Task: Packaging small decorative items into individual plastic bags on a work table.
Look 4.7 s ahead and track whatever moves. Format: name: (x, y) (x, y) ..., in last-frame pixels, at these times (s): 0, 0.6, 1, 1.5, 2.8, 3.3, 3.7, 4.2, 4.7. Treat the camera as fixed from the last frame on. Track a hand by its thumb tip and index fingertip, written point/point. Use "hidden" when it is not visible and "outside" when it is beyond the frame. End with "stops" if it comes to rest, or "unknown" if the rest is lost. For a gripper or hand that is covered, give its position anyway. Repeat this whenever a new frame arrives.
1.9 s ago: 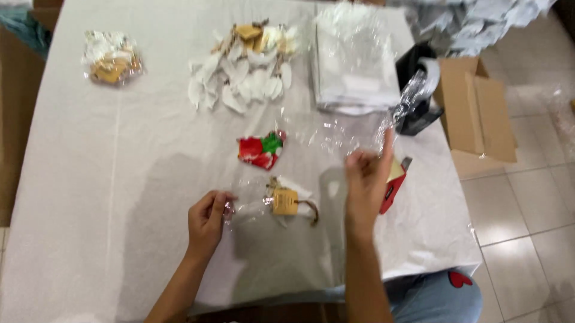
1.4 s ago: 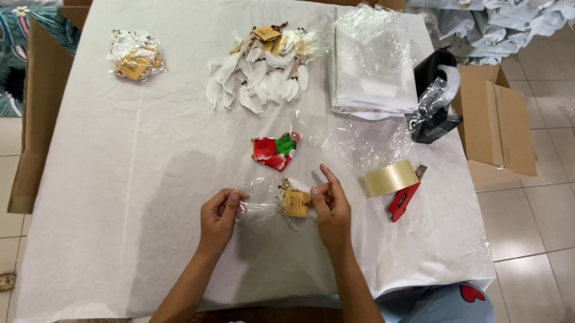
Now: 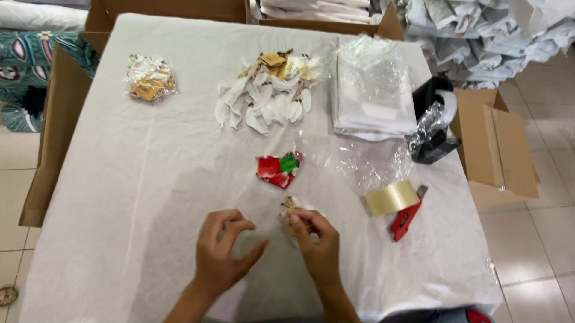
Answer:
white feather ornament with yellow tag: (292, 218) (292, 218) (292, 218) (292, 218) (299, 216) (306, 211) stops
small clear plastic bag: (265, 224) (270, 233) (273, 229) (266, 224) (269, 221) (276, 229) (289, 221) (292, 223) (296, 236)
left hand: (268, 238)/(252, 226) (260, 236)/(262, 228) (260, 239)/(270, 231) (281, 275)/(287, 238) (278, 238)/(258, 204) (290, 237)/(267, 208) (281, 220)/(277, 203) (279, 219)/(282, 214) (272, 227)/(285, 229)
right hand: (294, 218)/(288, 213) (284, 235)/(291, 229) (280, 237)/(272, 232) (276, 238)/(274, 217) (296, 224)/(307, 216) (288, 232)/(291, 226) (300, 218)/(301, 209) (304, 218)/(304, 212) (317, 235)/(303, 231)

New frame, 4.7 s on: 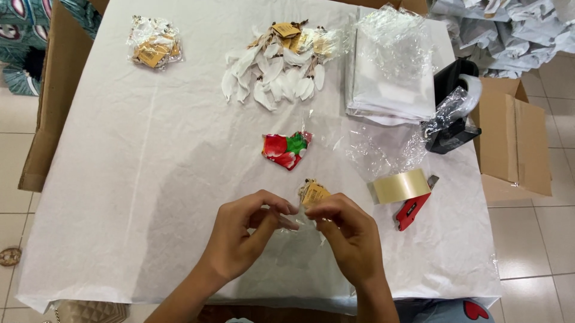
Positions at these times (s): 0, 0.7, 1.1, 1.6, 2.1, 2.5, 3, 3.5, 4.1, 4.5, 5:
white feather ornament with yellow tag: (314, 194) (314, 194) (314, 194) (314, 194) (315, 201) (310, 204) (324, 198) (310, 196) (296, 209) (289, 212) (291, 207)
small clear plastic bag: (301, 222) (299, 214) (298, 216) (290, 214) (271, 209) (272, 207) (280, 204) (278, 204) (279, 211) stops
left hand: (275, 210)/(289, 214) (277, 217)/(291, 208) (275, 220)/(294, 212) (272, 217)/(288, 198) (277, 226)/(267, 199) (276, 221)/(267, 196) (284, 221)/(269, 193) (289, 220)/(271, 193) (291, 224)/(275, 194) (285, 223)/(278, 196) (293, 225)/(277, 194)
right hand: (322, 222)/(308, 217) (319, 222)/(308, 217) (315, 227)/(299, 216) (291, 231)/(284, 220) (327, 204)/(330, 188) (303, 213)/(319, 198) (318, 195)/(330, 188) (308, 189)/(322, 189) (289, 207)/(305, 193) (289, 211)/(294, 198) (292, 209)/(301, 207)

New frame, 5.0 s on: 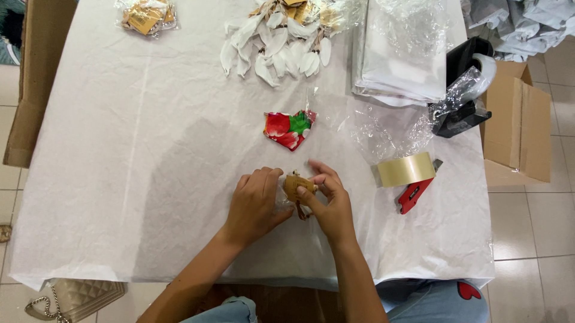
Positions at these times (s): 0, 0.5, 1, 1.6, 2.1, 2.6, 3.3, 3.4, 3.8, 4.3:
white feather ornament with yellow tag: (296, 188) (325, 169) (301, 173) (289, 184) (299, 181) (310, 178) (301, 184) (299, 184) (297, 183) (292, 189)
small clear plastic bag: (282, 191) (288, 184) (278, 182) (278, 182) (276, 182) (281, 180) (280, 180) (281, 180) (284, 185) (281, 190)
left hand: (297, 206)/(281, 174) (297, 205)/(279, 170) (303, 196)/(270, 174) (300, 200)/(276, 171) (281, 202)/(276, 165) (285, 203)/(276, 157) (279, 199)/(278, 162) (280, 200)/(280, 162) (284, 204)/(287, 164) (280, 206)/(283, 171)
right hand: (296, 189)/(305, 188) (329, 167)/(340, 168) (311, 175)/(324, 172) (292, 184)/(303, 176) (303, 183)/(307, 180) (314, 176)/(322, 175) (302, 180)/(307, 172) (296, 180)/(302, 171) (299, 178)/(310, 173) (294, 187)/(300, 171)

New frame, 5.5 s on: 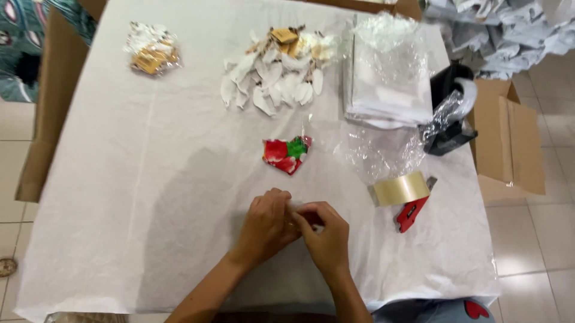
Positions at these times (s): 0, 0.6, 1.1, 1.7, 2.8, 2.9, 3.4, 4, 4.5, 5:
white feather ornament with yellow tag: (293, 218) (287, 218) (290, 223) (279, 225) (283, 234) (283, 232) (282, 234) stops
small clear plastic bag: (293, 214) (290, 215) (292, 219) (282, 221) (284, 226) (284, 226) (283, 227) (282, 230) stops
left hand: (300, 220)/(290, 202) (303, 227)/(284, 197) (304, 239)/(294, 202) (290, 233)/(291, 205) (300, 229)/(298, 201) (298, 229)/(296, 201) (297, 229)/(295, 192) (295, 238)/(295, 187) (296, 236)/(292, 191) (297, 234)/(293, 194)
right hand: (295, 215)/(296, 215) (307, 226)/(317, 205) (289, 222)/(297, 211) (300, 215)/(301, 202) (307, 227)/(292, 218) (309, 227)/(291, 216) (309, 221)/(286, 209) (286, 215)/(291, 206) (346, 174)/(339, 173) (315, 202)/(316, 201)

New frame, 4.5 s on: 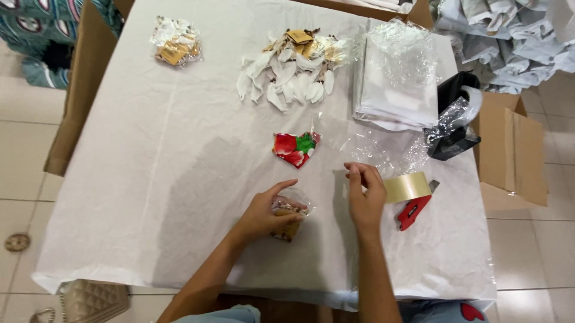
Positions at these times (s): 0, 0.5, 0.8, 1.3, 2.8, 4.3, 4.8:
left hand: (301, 223)/(300, 181) (303, 222)/(301, 184) (301, 221)/(302, 186) (301, 219)/(302, 184) (288, 190)/(299, 190) stops
right hand: (353, 167)/(346, 166) (322, 192)/(323, 192) (308, 193)/(311, 192) (314, 200)/(318, 199) (317, 205)/(322, 198) (302, 208)/(314, 204) (305, 210)/(307, 206)

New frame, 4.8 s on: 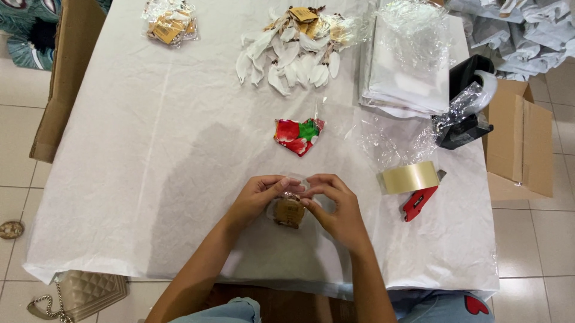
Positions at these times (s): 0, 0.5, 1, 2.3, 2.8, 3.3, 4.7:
white feather ornament with yellow tag: (289, 210) (291, 210) (290, 213) (236, 169) (170, 24) (168, 25) (138, 34)
small clear plastic bag: (289, 203) (291, 204) (290, 210) (236, 168) (170, 21) (167, 22) (138, 35)
left hand: (289, 178)/(300, 180) (290, 180)/(302, 182) (290, 190)/(293, 193) (216, 154)/(225, 146) (135, 29)/outside (179, 35)/(147, 2) (247, 152)/(244, 122)
right hand: (302, 201)/(305, 197) (304, 195)/(313, 186) (312, 205)/(305, 199) (321, 201)/(312, 202) (316, 203)/(307, 204) stops

